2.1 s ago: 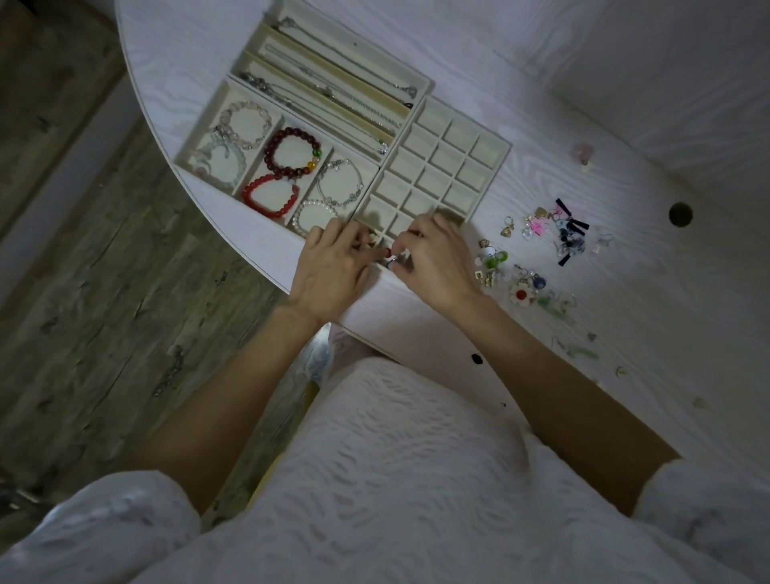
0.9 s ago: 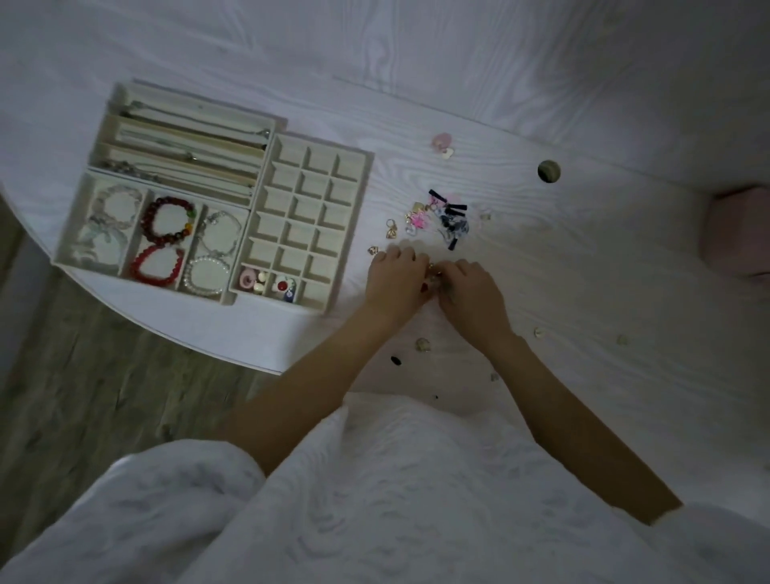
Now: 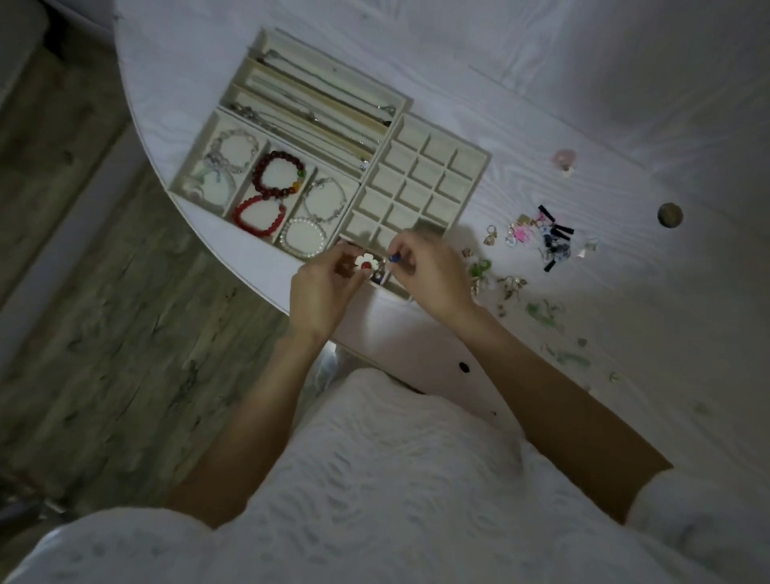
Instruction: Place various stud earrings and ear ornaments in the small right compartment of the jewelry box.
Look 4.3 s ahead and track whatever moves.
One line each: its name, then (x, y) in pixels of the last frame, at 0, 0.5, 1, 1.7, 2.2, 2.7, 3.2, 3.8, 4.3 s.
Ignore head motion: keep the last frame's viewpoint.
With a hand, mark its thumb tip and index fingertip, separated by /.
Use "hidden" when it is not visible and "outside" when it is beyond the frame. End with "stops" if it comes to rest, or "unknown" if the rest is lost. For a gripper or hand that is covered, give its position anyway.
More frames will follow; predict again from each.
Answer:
black ribbon earring with patterned charm: (555, 250) (555, 250) (555, 250) (555, 250) (555, 250) (555, 250) (555, 250) (556, 250) (557, 270)
left hand: (369, 270)/(363, 255) (344, 275)/(342, 257) (356, 271)/(361, 261) (349, 273)/(361, 262) (348, 275)/(359, 267) (346, 276)/(359, 267) (439, 294)/(442, 285) (479, 277)/(482, 266) (541, 286)/(554, 245)
right hand: (393, 264)/(393, 254) (410, 270)/(402, 258) (382, 261)/(384, 259) (387, 271)/(371, 263) (387, 260)/(385, 258) (392, 257)/(389, 255) (499, 310)/(495, 301) (562, 255)/(568, 244) (549, 276)/(557, 261)

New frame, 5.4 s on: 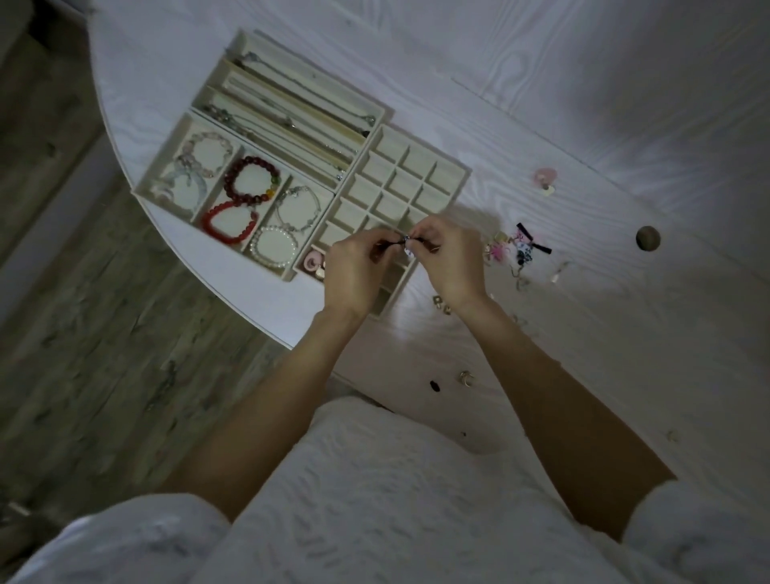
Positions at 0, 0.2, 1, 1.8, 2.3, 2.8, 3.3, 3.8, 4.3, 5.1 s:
black ribbon earring with patterned charm: (407, 243) (406, 247) (393, 253) (397, 245) stops
left hand: (395, 244)/(397, 236) (394, 251)/(400, 239) (374, 266)/(369, 243) (376, 265)/(375, 241) (375, 263)/(377, 242) (374, 264)/(377, 243) (373, 265)/(376, 244) (371, 269)/(375, 244) (385, 265)/(392, 234) (377, 271)/(382, 247)
right hand: (409, 242)/(410, 236) (412, 243)/(411, 237) (409, 254)/(395, 251) (410, 261)/(406, 264) (418, 249)/(417, 255) (405, 253)/(411, 252) (407, 244)/(415, 244) (410, 252)/(409, 257) (494, 258)/(484, 249) (521, 260)/(537, 248)

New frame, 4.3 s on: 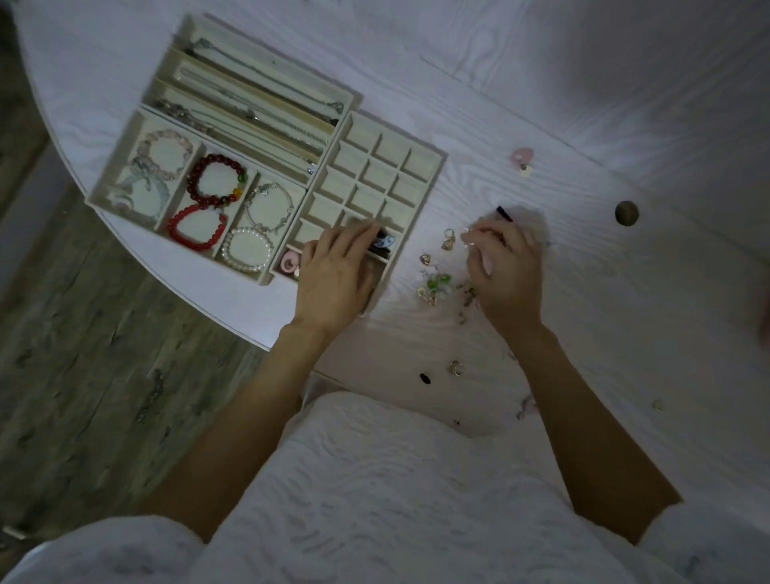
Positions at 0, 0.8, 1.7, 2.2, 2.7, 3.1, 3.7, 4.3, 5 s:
black ribbon earring with patterned charm: (505, 218) (510, 232) (385, 225) (400, 224) (383, 237) stops
left hand: (366, 260)/(370, 226) (358, 266)/(361, 240) (344, 247)/(346, 227) (382, 242)/(378, 245) (360, 239)/(351, 239) (354, 252)/(347, 237) (351, 252)/(349, 234) (342, 252)/(349, 234) (359, 249)/(371, 231)
right hand: (477, 245)/(466, 235) (503, 244)/(518, 230) (395, 225)/(392, 218) (410, 226)/(405, 221) (424, 232)/(414, 223) (396, 245)/(404, 233) (403, 234)/(401, 229) (404, 246)/(398, 239) (401, 251)/(390, 237)

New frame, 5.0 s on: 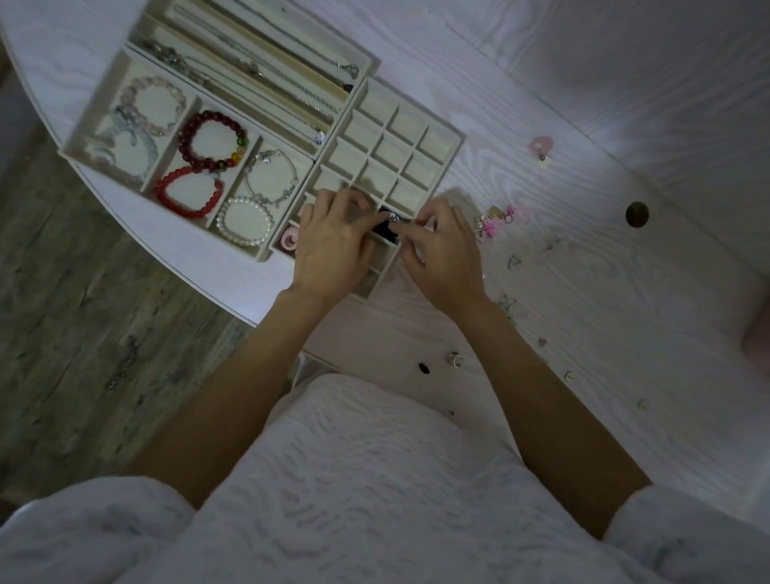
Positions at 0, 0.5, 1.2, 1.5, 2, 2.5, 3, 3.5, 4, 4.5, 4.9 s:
pink flower earring: (510, 213) (510, 213) (510, 213) (510, 213) (522, 210) (523, 232) (376, 206) (364, 205) stops
left hand: (366, 232)/(379, 213) (368, 231)/(380, 217) (368, 239)/(377, 220) (394, 243)/(401, 234) (489, 231)/(491, 211) (527, 241)/(534, 194) (371, 216)/(372, 210) (351, 192)/(353, 186) (328, 225)/(341, 206) (346, 221)/(352, 215) (343, 221)/(353, 212)
right hand: (409, 237)/(398, 221) (414, 227)/(414, 227) (411, 240)/(403, 225) (458, 246)/(448, 242) (527, 215)/(528, 198) (528, 232)/(533, 235) (385, 218)/(392, 210) (379, 194)/(377, 186) (378, 213)/(376, 212) (370, 210)/(363, 198) (376, 210)/(368, 204)

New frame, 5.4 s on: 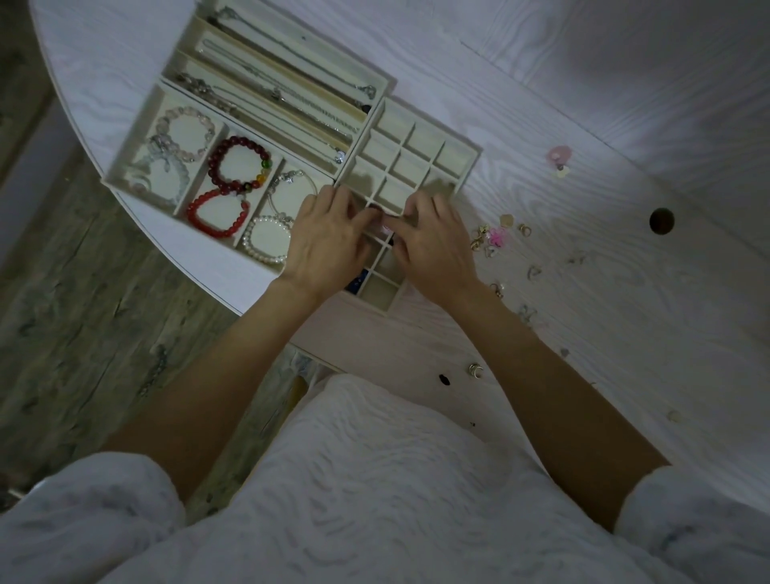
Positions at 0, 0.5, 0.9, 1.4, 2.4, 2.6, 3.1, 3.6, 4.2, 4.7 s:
pink flower earring: (496, 237) (496, 237) (496, 237) (496, 237) (500, 244) (509, 242) (426, 227) (381, 215) (378, 222) (373, 217)
left hand: (363, 230)/(364, 216) (353, 235)/(359, 213) (357, 230)/(360, 214) (412, 243)/(418, 227) (498, 256)/(481, 243) (508, 251)/(508, 229) (417, 237)/(411, 244) (368, 207)/(370, 200) (348, 221)/(354, 208) (369, 245)/(370, 231)
right hand: (401, 228)/(394, 224) (398, 228)/(396, 228) (395, 225)/(396, 228) (495, 231)/(488, 224) (499, 246)/(509, 237) (518, 242)/(518, 241) (438, 229)/(440, 224) (396, 207)/(398, 209) (415, 225)/(401, 217) (373, 221)/(383, 212)

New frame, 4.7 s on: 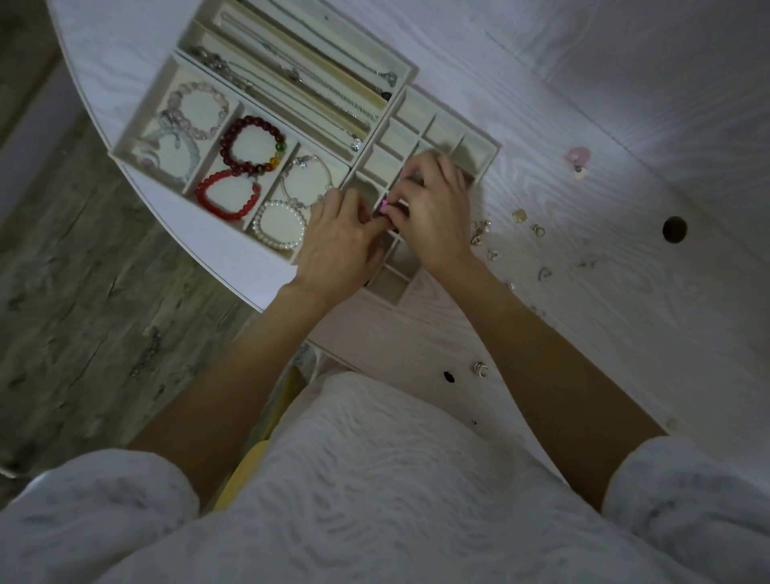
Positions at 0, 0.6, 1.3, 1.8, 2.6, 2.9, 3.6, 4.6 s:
pink flower earring: (386, 208) (385, 209) (387, 216) (385, 218) (381, 216) (382, 216) (385, 215) (398, 218)
left hand: (382, 236)/(383, 222) (363, 235)/(378, 215) (347, 214)/(348, 211) (353, 220)/(363, 206) (352, 218)/(362, 207) (351, 222)/(362, 206) (353, 227)/(362, 207) (481, 323)/(490, 310)
right hand: (386, 212)/(397, 204) (393, 207)/(395, 190) (387, 211)/(391, 203) (384, 215)/(385, 208) (377, 215)/(388, 203) (392, 210)/(397, 205) (385, 222)/(389, 209) (526, 342)/(537, 318)

